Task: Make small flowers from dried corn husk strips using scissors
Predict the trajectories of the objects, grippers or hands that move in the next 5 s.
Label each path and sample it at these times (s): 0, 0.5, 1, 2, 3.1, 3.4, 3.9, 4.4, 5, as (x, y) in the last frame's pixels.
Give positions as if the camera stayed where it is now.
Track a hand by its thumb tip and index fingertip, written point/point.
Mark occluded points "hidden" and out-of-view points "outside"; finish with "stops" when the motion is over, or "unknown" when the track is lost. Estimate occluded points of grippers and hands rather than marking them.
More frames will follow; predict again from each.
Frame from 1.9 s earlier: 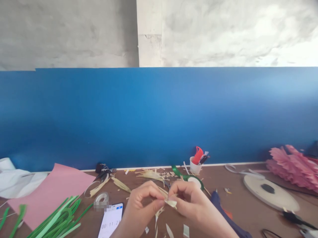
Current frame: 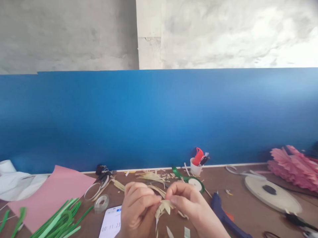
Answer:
corn husk flower on wire stem: (166, 206) (167, 206) (164, 197) (157, 182) (139, 169) (132, 166) (133, 164) (136, 166) (155, 185)
small corn husk petal: (170, 233) (170, 233) (170, 233) (170, 233) (170, 233) (170, 233) (165, 232) (163, 228) (155, 193)
left hand: (155, 198)/(161, 203) (157, 199)/(162, 203) (161, 200)/(163, 206) (159, 189)/(155, 202) (140, 175)/(140, 184) (134, 172)/(134, 177) (135, 171)/(136, 178) (138, 172)/(139, 182) (156, 194)/(153, 203)
right hand: (167, 199)/(168, 203) (164, 205)/(168, 208) (165, 198)/(169, 197) (171, 193)/(168, 186) (167, 184)/(164, 185) (168, 192)/(163, 197) (177, 236)/outside (171, 226)/(170, 233) (163, 194)/(165, 197)

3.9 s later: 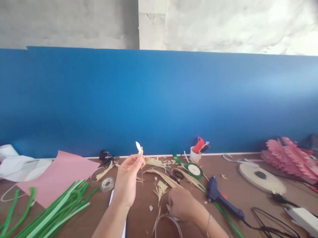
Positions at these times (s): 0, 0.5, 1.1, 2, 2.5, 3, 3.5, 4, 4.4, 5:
corn husk flower on wire stem: (140, 150) (143, 152) (163, 169) (161, 165) (161, 164) (165, 168) (162, 167) (163, 167) (165, 169) (168, 171)
small corn husk petal: (169, 208) (167, 205) (170, 175) (166, 164) (168, 163) (168, 166) (168, 169) hidden hidden hidden
left hand: (143, 156)/(143, 163) (146, 158)/(146, 166) (163, 177)/(160, 184) (161, 169)/(158, 177) (161, 168)/(158, 182) (165, 173)/(161, 185) (163, 173)/(162, 184) (163, 172)/(160, 182) (164, 178)/(163, 185) (166, 181)/(166, 189)
right hand: (178, 211)/(173, 218) (172, 204)/(171, 209) (171, 177)/(173, 180) (182, 164)/(181, 166) (187, 160)/(185, 150) (174, 170)/(171, 175) (171, 170)/(173, 180) (176, 169)/(169, 174) (177, 174)/(171, 180) (178, 175)/(176, 186)

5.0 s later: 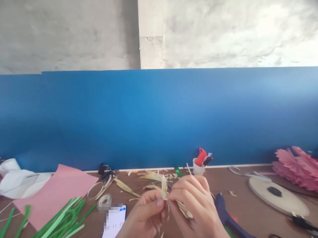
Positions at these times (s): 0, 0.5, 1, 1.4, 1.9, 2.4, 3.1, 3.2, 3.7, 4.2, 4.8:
corn husk flower on wire stem: (164, 188) (163, 195) (161, 192) (167, 192) (138, 172) (127, 166) (144, 170) (144, 170) (142, 168) (137, 166) (138, 166)
small corn husk petal: hidden (166, 193) (163, 186) (170, 188) (141, 168) (130, 162) (147, 166) (147, 166) (144, 165) (141, 162) (141, 162)
tapered dried corn husk: hidden hidden hidden hidden hidden hidden (196, 214) (196, 214) (194, 203) stops
left hand: (163, 200)/(163, 209) (161, 202)/(160, 209) (158, 200)/(158, 206) (166, 200)/(165, 206) (138, 182)/(138, 188) (129, 174)/(129, 182) (144, 178)/(143, 185) (145, 177)/(143, 185) (142, 176)/(142, 183) (139, 174)/(137, 182) (140, 173)/(137, 182)
right hand: (174, 193)/(172, 206) (175, 188)/(172, 193) (175, 185)/(171, 190) (169, 188)/(172, 198) (168, 177)/(165, 181) unknown

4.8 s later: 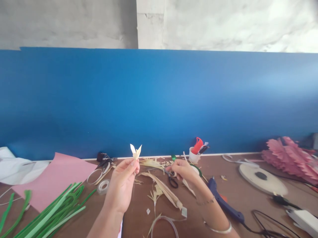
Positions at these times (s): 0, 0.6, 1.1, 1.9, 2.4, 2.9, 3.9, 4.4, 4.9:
corn husk flower on wire stem: (136, 153) (153, 162) (158, 167) (148, 159) (142, 156) (139, 154) (124, 149) (116, 147) (111, 147)
small corn husk petal: (140, 150) hidden hidden (151, 159) (145, 155) (142, 153) (128, 147) (120, 146) (115, 144)
large dried corn husk: (166, 191) (166, 191) (166, 191) (166, 191) (166, 191) (166, 191) (171, 158) (171, 153) (171, 184)
tapered dried corn husk: (188, 187) (188, 187) (188, 187) (188, 187) (188, 187) (185, 170) (182, 180) stops
left hand: (138, 161)/(136, 169) (154, 169)/(153, 174) (159, 174)/(157, 178) (150, 167)/(148, 172) (142, 163)/(142, 166) (139, 162)/(139, 164) (123, 158)/(125, 159) (116, 157)/(117, 156) (112, 155)/(112, 155)
right hand: (173, 169)/(176, 170) (169, 165)/(165, 164) (169, 173)/(162, 169) (195, 162)/(192, 157) unknown

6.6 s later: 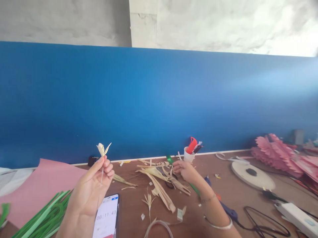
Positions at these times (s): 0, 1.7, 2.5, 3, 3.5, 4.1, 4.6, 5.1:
corn husk flower on wire stem: (103, 151) (102, 150) (102, 150) (131, 157) (146, 166) (142, 163) (145, 164) (155, 172)
small corn husk petal: (108, 147) (107, 147) (107, 147) (135, 155) hidden hidden hidden hidden
thin corn husk strip: (151, 226) (151, 226) (145, 229) (146, 181) (145, 178) (146, 176) (147, 173) (155, 177)
left hand: (104, 161)/(105, 160) (102, 160)/(103, 158) (103, 158)/(104, 158) (131, 164)/(132, 166) (146, 172)/(146, 179) (143, 170)/(141, 172) (146, 170)/(147, 174) (145, 181)/(152, 180)
right hand: (172, 169)/(171, 166) (163, 186)/(156, 187) (161, 225)/(155, 224) (146, 184)/(151, 184) (149, 178)/(151, 181) (148, 175)/(147, 179) (151, 170)/(155, 176) (154, 173)/(160, 181)

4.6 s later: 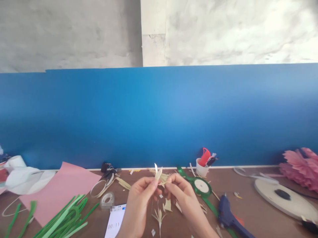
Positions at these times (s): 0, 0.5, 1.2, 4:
corn husk flower on wire stem: (158, 174) (169, 183) (166, 182) (170, 192)
thin corn husk strip: (164, 183) (171, 187) (172, 191) (173, 197)
left hand: (159, 180)/(160, 185) (158, 191)/(166, 192) (164, 187)/(166, 195) (158, 197)/(164, 203)
right hand: (164, 181)/(168, 188) (168, 184)/(173, 193) (164, 191)/(169, 195) (173, 198)/(168, 205)

